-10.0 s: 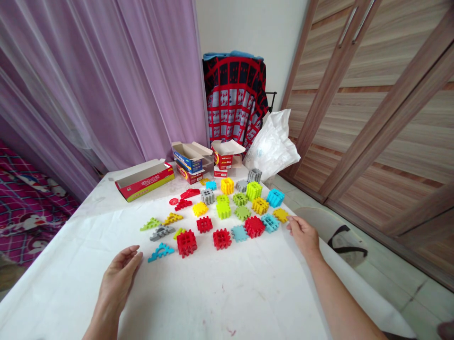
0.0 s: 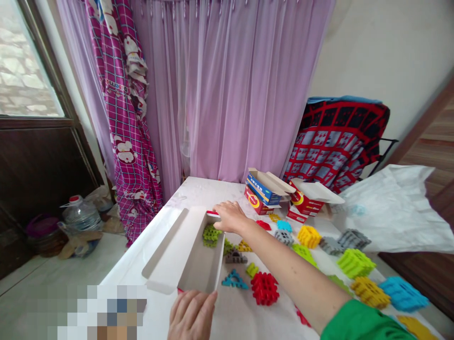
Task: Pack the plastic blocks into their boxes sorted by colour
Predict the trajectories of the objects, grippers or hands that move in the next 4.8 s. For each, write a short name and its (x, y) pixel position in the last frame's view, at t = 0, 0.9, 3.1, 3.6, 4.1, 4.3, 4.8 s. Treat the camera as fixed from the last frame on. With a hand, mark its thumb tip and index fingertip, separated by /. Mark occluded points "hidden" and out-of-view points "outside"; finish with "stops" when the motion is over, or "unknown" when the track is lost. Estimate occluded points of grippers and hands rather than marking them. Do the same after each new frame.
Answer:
olive green flat block: (339, 283) (339, 283) (339, 283) (333, 283) (326, 259) (324, 251) (209, 239)
right hand: (216, 223)/(214, 213) (219, 240)/(215, 239) (314, 257)/(315, 251) (332, 295)/(327, 277) unknown

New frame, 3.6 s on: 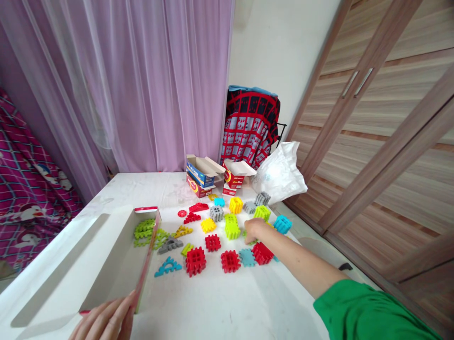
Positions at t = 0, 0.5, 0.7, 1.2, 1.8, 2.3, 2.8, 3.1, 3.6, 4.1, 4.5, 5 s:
red and green cardboard box: hidden (123, 261) (121, 260) (117, 263) (114, 265) (115, 264) (115, 265) (114, 264) (120, 259) (122, 259) (120, 259) (118, 262)
olive green flat block: (248, 237) (242, 222) (239, 217) (125, 244) (127, 260) (128, 259) (129, 253) (136, 250) stops
lime green square block: (233, 229) (233, 229) (233, 229) (233, 229) (233, 229) (233, 229) (233, 229) (233, 229) (233, 229) (228, 227) (230, 229) (117, 254)

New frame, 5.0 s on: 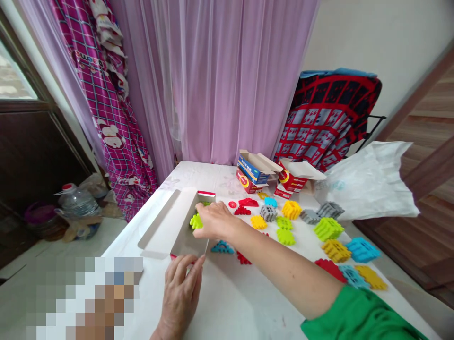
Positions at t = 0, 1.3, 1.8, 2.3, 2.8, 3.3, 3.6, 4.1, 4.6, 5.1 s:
lime green square block: (196, 221) (192, 249) stops
thick lime green square block: (285, 236) (284, 236) (254, 229) (214, 221) (204, 231) (196, 240) (192, 246) (195, 241) stops
left hand: (195, 268)/(204, 258) (195, 268)/(203, 257) (195, 270)/(203, 258) (189, 272)/(197, 267) stops
right hand: (197, 233)/(201, 214) (281, 236)/(286, 228) unknown

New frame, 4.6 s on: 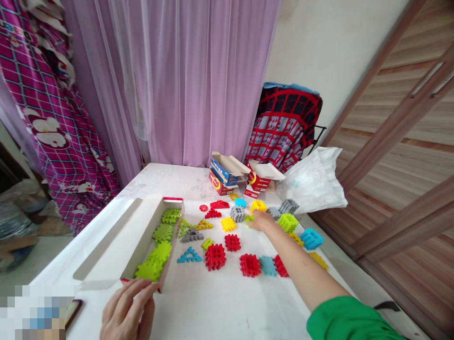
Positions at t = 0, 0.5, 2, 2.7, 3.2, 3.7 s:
small lime green block: (250, 219) (249, 221) (160, 247) stops
lime green lattice block: (288, 220) (288, 220) (288, 220) (285, 217) (281, 207) (170, 215)
right hand: (249, 223)/(252, 216) (250, 227)/(253, 220) (250, 217)/(246, 215) (282, 222)/(288, 215) (275, 210)/(280, 202) (166, 227)/(168, 207)

